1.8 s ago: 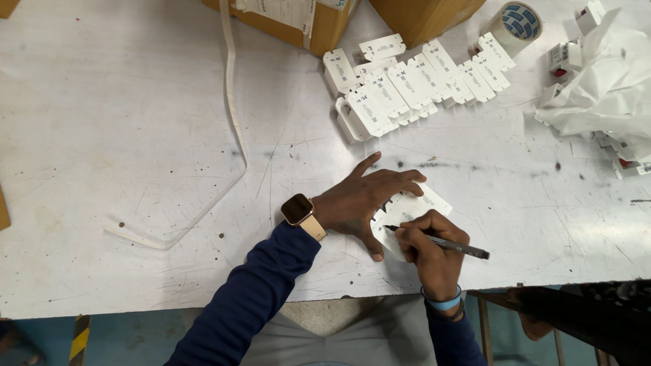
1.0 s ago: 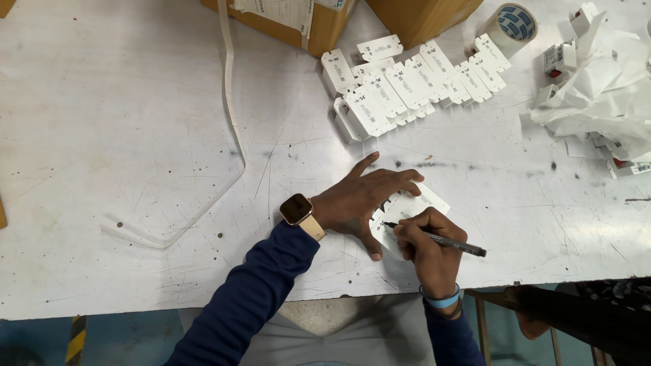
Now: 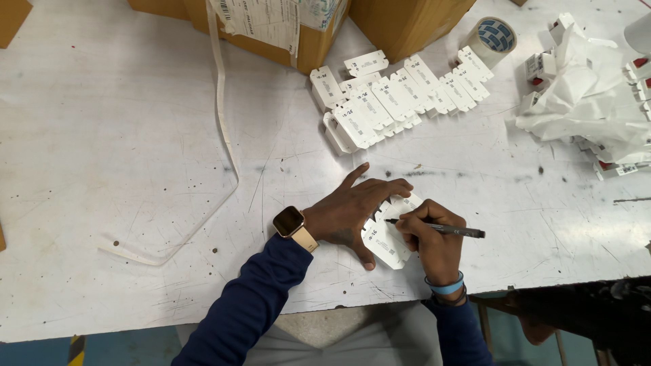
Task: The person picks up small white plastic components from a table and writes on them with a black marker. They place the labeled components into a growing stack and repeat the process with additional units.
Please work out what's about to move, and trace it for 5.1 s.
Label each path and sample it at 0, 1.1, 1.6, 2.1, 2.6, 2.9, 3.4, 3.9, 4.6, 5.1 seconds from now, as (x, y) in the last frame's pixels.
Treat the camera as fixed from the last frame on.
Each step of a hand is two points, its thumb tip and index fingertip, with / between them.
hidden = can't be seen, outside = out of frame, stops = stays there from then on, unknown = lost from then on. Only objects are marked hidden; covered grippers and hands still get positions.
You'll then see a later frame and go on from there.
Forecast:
black marker: (437, 228) (438, 228) (440, 226) (440, 226) (453, 212) (451, 211) (450, 210) (454, 210) stops
right hand: (406, 221)/(407, 228) (408, 218)/(411, 227) (410, 217)/(410, 225) (410, 214)/(411, 223) (424, 204)/(423, 212) (421, 204)/(423, 214) (420, 202)/(423, 212) (426, 199)/(426, 209) stops

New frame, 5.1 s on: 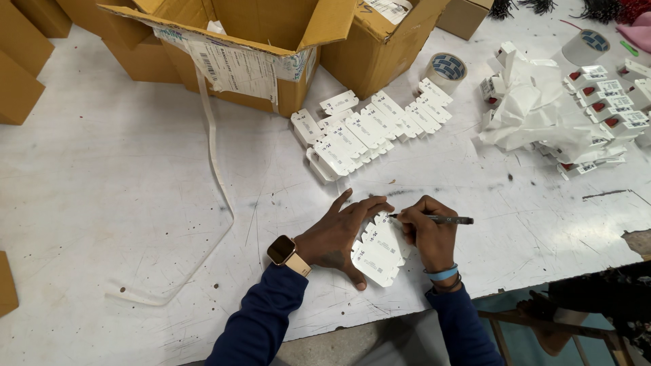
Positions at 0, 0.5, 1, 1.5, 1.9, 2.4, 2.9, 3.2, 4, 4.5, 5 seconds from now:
black marker: (432, 219) (470, 260) (404, 227) (445, 165) (434, 101) (476, 132) (614, 113) (599, 107) outside (445, 215) (445, 206)
black marker cap: hidden hidden hidden (339, 222) (339, 217) (338, 210) hidden hidden hidden hidden (369, 227)
bunch of white plastic components: (381, 249) (387, 247) (377, 213) (420, 155) (413, 99) (424, 106) stops
bunch of white plastic components: (609, 99) (609, 99) (609, 99) (609, 99) (609, 99) (609, 99) (598, 89) (595, 83) outside (424, 245) (414, 244)
left hand: (360, 299)/(385, 204) (368, 293)/(388, 209) (368, 246)/(368, 190) (356, 234)/(359, 200) (356, 209)/(356, 198) (359, 219)/(358, 201) (356, 213)/(355, 202) (356, 212)/(357, 203) (355, 211)/(353, 204) (397, 260)/(398, 210) (393, 237)/(390, 214)
right hand: (407, 212)/(408, 221) (445, 232)/(441, 226) (365, 246)/(402, 185) (407, 178)/(445, 152) (403, 114)/(436, 95) (459, 117)/(472, 120) (588, 105)/(620, 104) (573, 104)/(608, 100) outside (418, 235)/(398, 225) (413, 186)/(423, 194)

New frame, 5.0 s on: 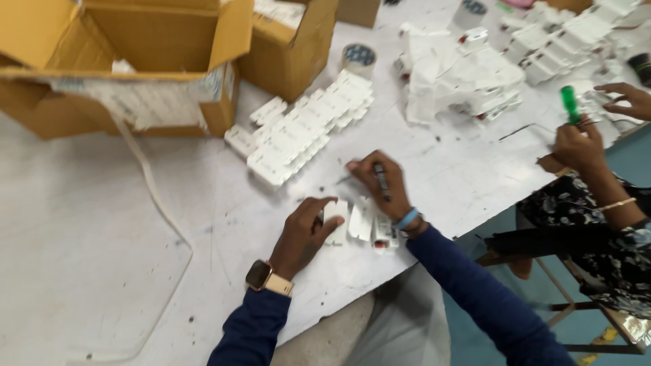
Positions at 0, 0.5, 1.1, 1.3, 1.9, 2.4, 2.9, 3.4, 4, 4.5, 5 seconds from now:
black marker: (381, 181) (393, 235) (418, 260) (434, 243) (395, 231) (337, 238) (417, 223) (386, 249) (373, 245) (361, 251) (379, 260)
black marker cap: (319, 219) (292, 215) stops
bunch of white plastic components: (359, 222) (353, 219) (360, 229) (360, 223) (351, 223) (326, 222) (379, 221) (338, 232) (338, 236) (336, 239) (329, 242)
left hand: (341, 222)/(335, 201) (341, 228)/(332, 201) (354, 265)/(365, 234) (354, 253)/(358, 228) (364, 264)/(350, 206) (279, 217)/(279, 166) (336, 234)/(327, 190) (344, 284)/(337, 192) (338, 284)/(341, 187) (333, 287)/(346, 197) (327, 291)/(349, 205)
right hand: (350, 170)/(361, 175) (359, 243)/(378, 220) (386, 263)/(402, 255) (397, 231)/(417, 232) (374, 212)/(388, 216) (314, 242)/(343, 217) (400, 213)/(394, 210) (359, 251)/(367, 234) (363, 228)/(359, 210) (347, 235)/(352, 212) (352, 253)/(343, 244)

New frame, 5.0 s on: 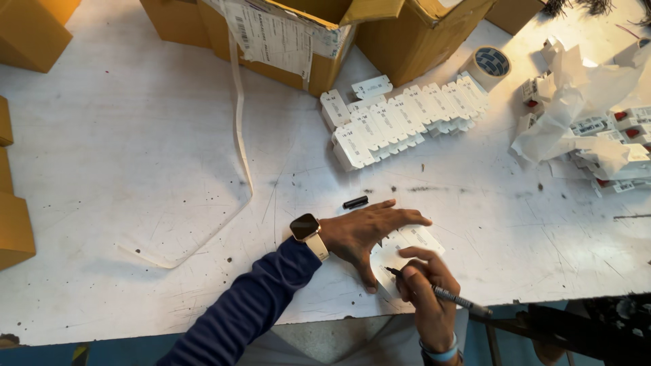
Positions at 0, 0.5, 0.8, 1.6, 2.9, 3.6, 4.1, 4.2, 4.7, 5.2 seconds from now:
black marker: (439, 292) (431, 289) (426, 295) (426, 285) (433, 282) (434, 280) (435, 280) (447, 281) (443, 269) (443, 266)
left hand: (371, 297)/(429, 221) (357, 296)/(429, 221) (360, 289)/(425, 228) (363, 291)/(424, 227) stops
right hand: (413, 270)/(404, 257) (401, 272)/(401, 268) (396, 276)/(396, 276) (395, 270)/(396, 277) (404, 264)/(402, 268) (406, 261)/(403, 266) (408, 262)/(405, 267) (420, 258)/(419, 268) (416, 252)/(414, 257) (416, 249)/(415, 257)

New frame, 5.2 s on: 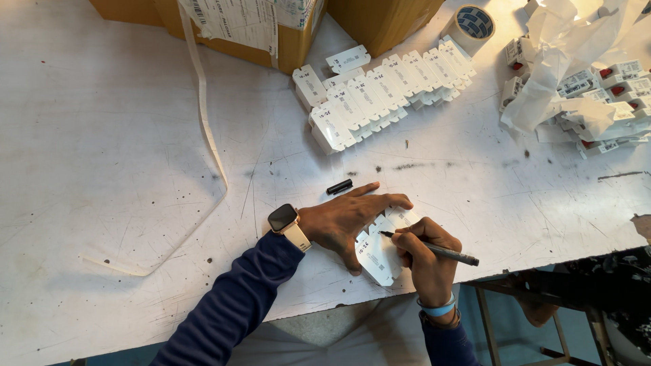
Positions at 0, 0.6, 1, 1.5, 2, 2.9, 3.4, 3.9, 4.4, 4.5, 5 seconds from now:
black marker: (430, 247) (433, 249) (429, 246) (434, 244) (434, 247) (435, 244) (446, 230) (446, 228) (446, 229) (445, 228) (450, 230)
left hand: (354, 279)/(410, 206) (352, 278)/(409, 206) (353, 278)/(408, 207) (354, 278)/(410, 206) (353, 278)/(409, 206) (352, 279)/(408, 204) (351, 279)/(407, 202) (353, 280)/(409, 203) (354, 279)/(410, 203) (354, 280)/(409, 204) (353, 280)/(408, 192)
right hand: (402, 232)/(401, 240) (404, 233)/(403, 240) (400, 234)/(400, 242) (405, 229)/(404, 237) (406, 228)/(404, 237) (409, 228)/(404, 237) (418, 216)/(417, 227) (419, 215)/(418, 226) stops

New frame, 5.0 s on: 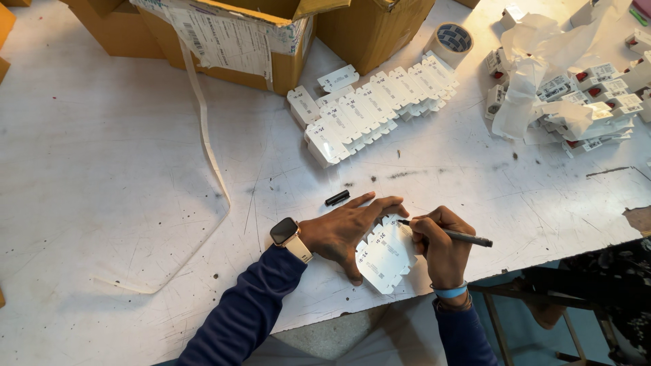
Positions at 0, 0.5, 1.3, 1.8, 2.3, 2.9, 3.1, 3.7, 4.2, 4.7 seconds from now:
black marker: (446, 233) (445, 229) (459, 240) (422, 243) (436, 161) (518, 127) (538, 119) (485, 149) (499, 130) (512, 113)
bunch of white plastic components: (386, 254) (385, 254) (387, 252) (392, 224) (409, 143) (430, 83) stops
crumpled white plastic wrap: (529, 74) (529, 74) (529, 74) (529, 74) (529, 74) (529, 74) (529, 74) (493, 70) (460, 55) (460, 55)
bunch of white plastic components: hidden hidden hidden hidden hidden hidden hidden (565, 81) (566, 91) (496, 116)
left hand: (354, 289)/(402, 199) (354, 289)/(400, 196) (353, 288)/(402, 199) (369, 255)/(395, 179) (339, 183)/(353, 187) (353, 199)/(366, 204) (354, 201)/(366, 205) (353, 198)/(363, 201) stops
right hand: (419, 218)/(418, 229) (419, 216)/(417, 228) (434, 219)/(430, 227) (373, 265)/(409, 216) (385, 168)/(428, 139) (479, 104)/(509, 108) (507, 110)/(545, 103) (474, 134)/(482, 135) (544, 95)/(568, 88) (509, 101)/(516, 105)

